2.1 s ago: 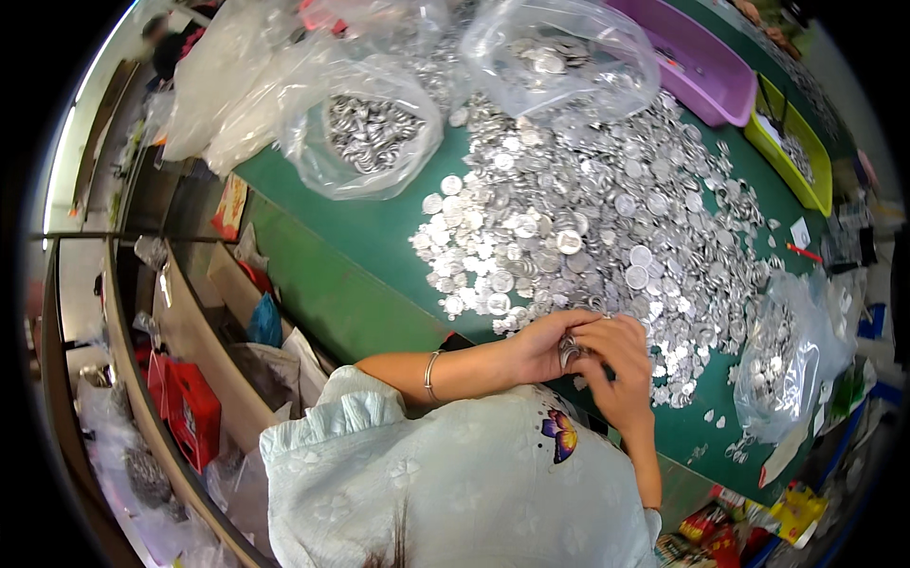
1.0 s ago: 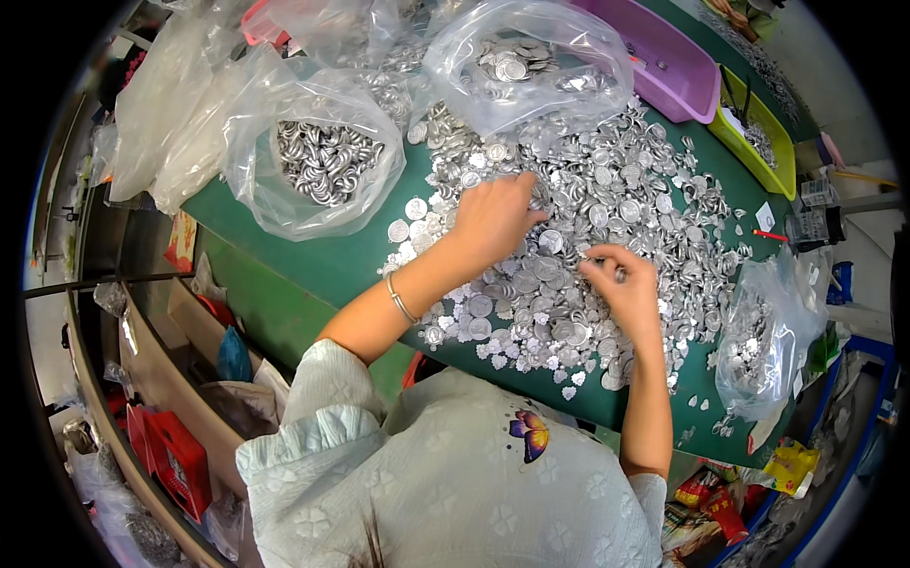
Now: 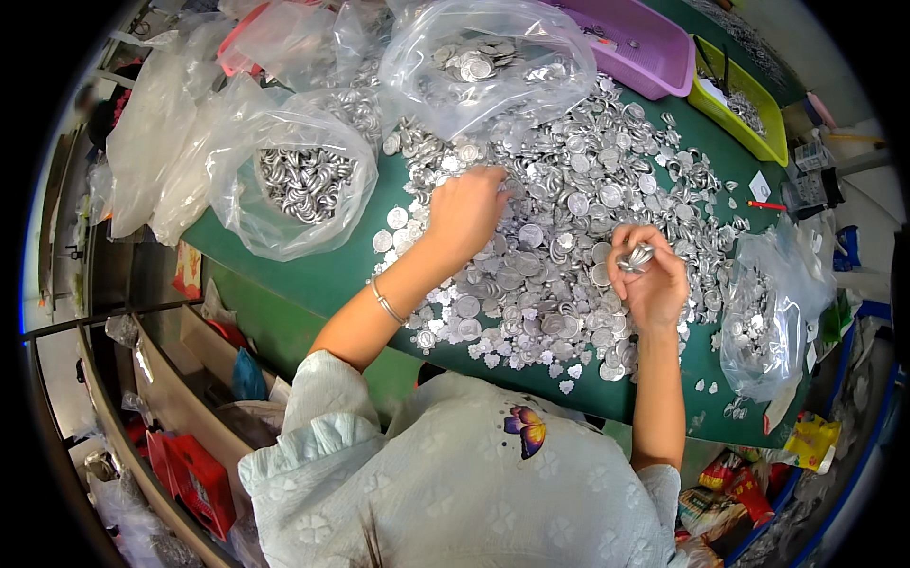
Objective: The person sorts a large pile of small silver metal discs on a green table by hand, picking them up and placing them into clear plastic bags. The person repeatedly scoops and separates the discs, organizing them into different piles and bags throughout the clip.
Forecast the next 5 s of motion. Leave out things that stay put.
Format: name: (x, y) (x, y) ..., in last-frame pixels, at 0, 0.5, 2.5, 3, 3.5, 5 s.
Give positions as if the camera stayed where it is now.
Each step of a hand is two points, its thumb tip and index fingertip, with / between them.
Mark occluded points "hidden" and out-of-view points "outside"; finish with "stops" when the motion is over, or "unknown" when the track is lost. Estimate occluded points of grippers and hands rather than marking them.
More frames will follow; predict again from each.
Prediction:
left hand: (508, 199)/(497, 181) (501, 183)/(485, 177) (564, 223)/(589, 198) (585, 275)/(605, 252) (594, 285)/(605, 277) (560, 337)/(556, 316)
right hand: (653, 242)/(636, 250) (562, 268)/(566, 255) (617, 260)/(627, 251) (636, 275)/(650, 247) (643, 300)/(648, 298) (598, 344)/(611, 339)

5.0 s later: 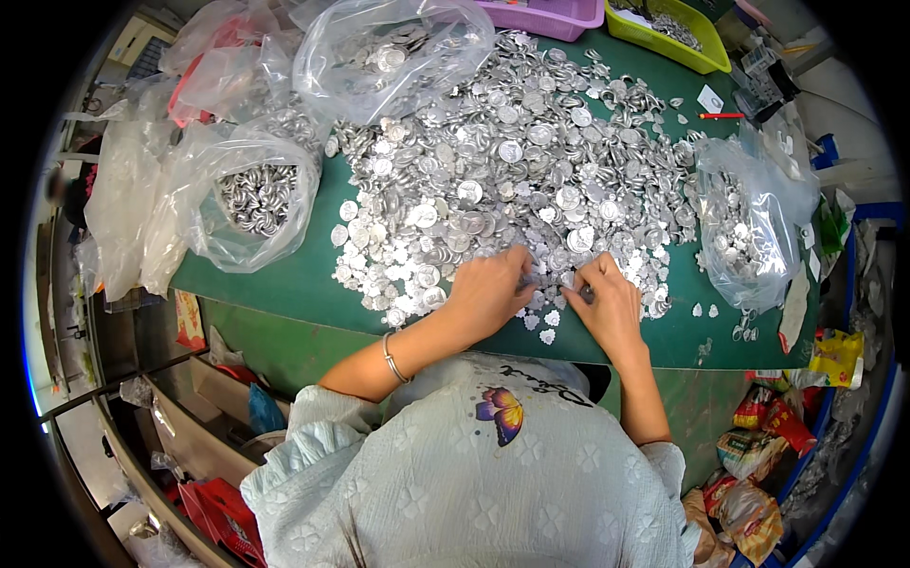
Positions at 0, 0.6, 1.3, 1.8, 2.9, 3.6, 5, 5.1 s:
handful of silver discs: hidden (624, 302) (635, 315) (639, 309) (626, 280) (622, 270) hidden hidden
left hand: (531, 289)/(521, 268) (500, 291)/(503, 275) (486, 254)/(492, 288) (498, 271)/(491, 251) (470, 220)/(465, 213) (486, 236)/(488, 215) (464, 264)/(479, 248) (462, 260)/(478, 245)
right hand: (573, 288)/(585, 279) (604, 300)/(618, 279) (607, 305)/(612, 295) (642, 290)/(639, 295) (627, 270)/(628, 272) (600, 265)/(605, 252) (421, 297)/(403, 271) (422, 288)/(404, 262)

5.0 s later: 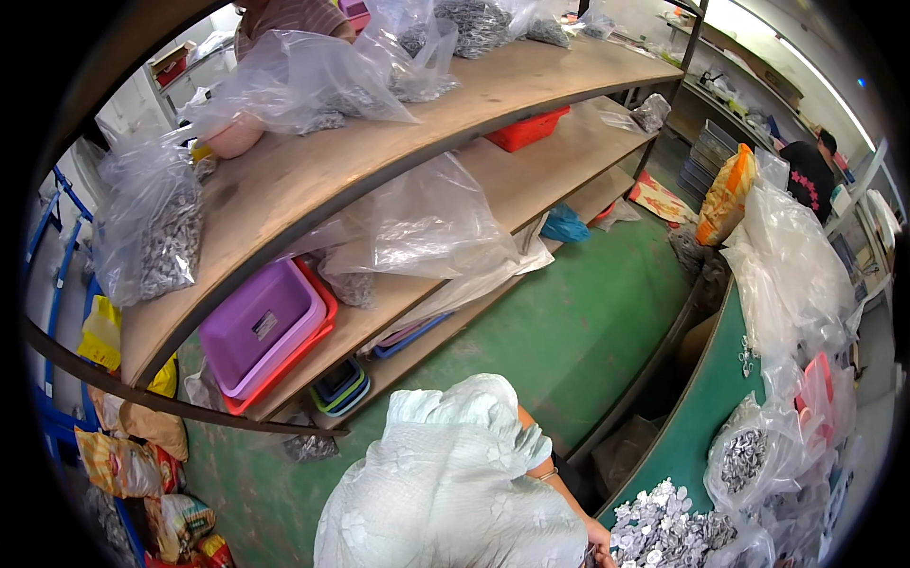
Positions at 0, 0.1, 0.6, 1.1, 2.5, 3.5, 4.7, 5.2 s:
small stack of silver discs: hidden hidden hidden hidden (640, 530) (659, 500) hidden hidden
left hand: outside outside outside outside (639, 547)/(639, 549) (671, 513)/(666, 519) outside outside
right hand: (633, 549)/(645, 535) (638, 553)/(649, 539) (626, 553)/(639, 543) (614, 566)/(633, 564) outside outside outside outside

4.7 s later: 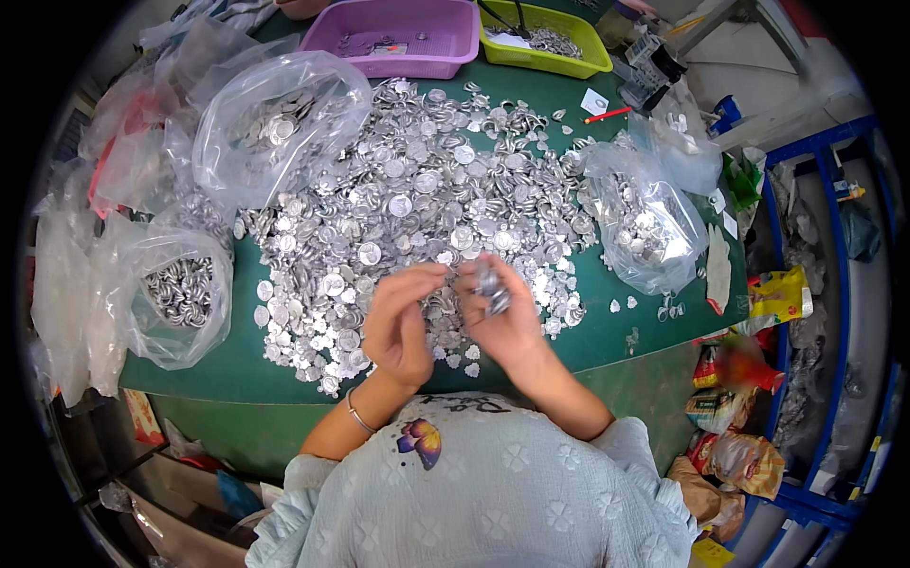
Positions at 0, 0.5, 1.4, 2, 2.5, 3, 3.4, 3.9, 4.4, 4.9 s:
handful of silver discs: (491, 288) (476, 308) (270, 128) hidden hidden hidden hidden hidden hidden hidden
small stack of silver discs: hidden hidden hidden hidden hidden (359, 325) (354, 339) (338, 318) (323, 297) (315, 340)
left hand: (410, 299)/(429, 282) (438, 291)/(475, 289) (254, 132)/(263, 117) (276, 333)/(268, 318) (355, 327)/(347, 317) (348, 331)/(355, 313) (352, 339)/(367, 324) (351, 319)/(333, 295) (312, 291)/(323, 295) (296, 310)/(327, 297)
right hand: (501, 256)/(489, 257) (464, 299)/(464, 273) (408, 310)/(401, 293) (412, 309)/(404, 291) (397, 302)/(390, 278) (385, 319)/(378, 306) (393, 299)/(378, 312) (392, 276)/(387, 268) (388, 251)/(382, 234) (383, 261)/(375, 243)

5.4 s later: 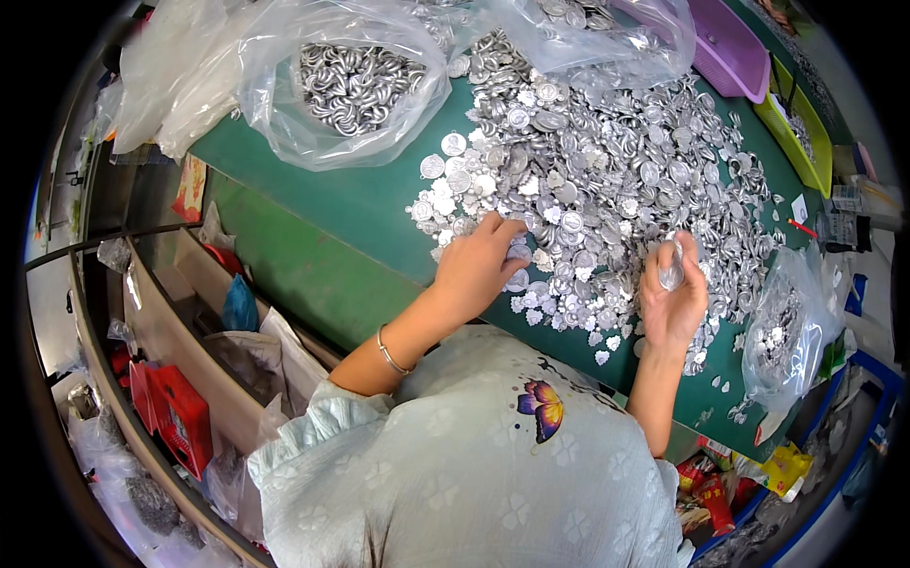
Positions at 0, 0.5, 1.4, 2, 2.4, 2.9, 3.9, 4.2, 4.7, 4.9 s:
small stack of silver discs: hidden hidden hidden (543, 240) (589, 244) (594, 239) hidden hidden (657, 209) (638, 221)
small bunch of silver discs: (671, 268) hidden hidden (699, 263) (683, 276) (692, 266) (707, 248) (710, 255) (692, 255) (683, 256)
left hand: (522, 260)/(522, 234) (518, 259)/(518, 238) (505, 265)/(513, 237) (549, 228)/(560, 230) (592, 210)/(622, 227) (623, 216)/(638, 208) (628, 183)/(636, 162) (626, 180)/(636, 156) (654, 194)/(657, 198) (645, 207)/(663, 219)
right hand: (681, 253)/(670, 240) (623, 272)/(629, 264) (659, 206)/(672, 197) (710, 247)/(692, 236) (696, 262)/(687, 245) (711, 250)/(696, 267) (719, 214)/(705, 211) (718, 215)/(703, 215) (683, 230)/(672, 226) (660, 233)/(661, 229)

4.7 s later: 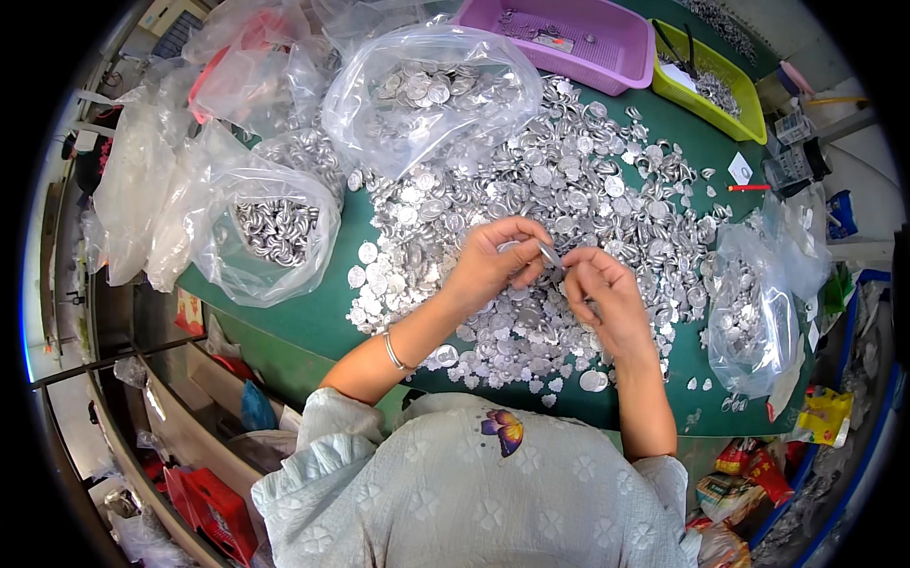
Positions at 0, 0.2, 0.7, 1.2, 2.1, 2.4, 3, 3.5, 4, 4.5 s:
small stack of silver discs: (546, 254) (532, 272) hidden hidden (522, 236) (517, 239) hidden hidden hidden hidden
small bunch of silver discs: (600, 283) (589, 287) hidden hidden (655, 250) (670, 263) hidden hidden (672, 318) hidden
left hand: (537, 243)/(545, 244) (536, 256)/(558, 261) (542, 188)/(545, 176) (569, 158)/(567, 159) (537, 199)/(541, 220) (532, 208)/(539, 223) (561, 232)/(574, 223) (585, 243)/(583, 232) (573, 241)/(579, 233) (575, 243)/(587, 227)
right hand: (578, 265)/(568, 264) (557, 276)/(558, 271) (628, 194)/(632, 191) (611, 197)/(623, 182) (659, 230)/(661, 215) (703, 224)/(682, 239) (614, 209)/(624, 201) (616, 200)/(623, 191) (669, 274)/(660, 285) (661, 323)/(673, 304)

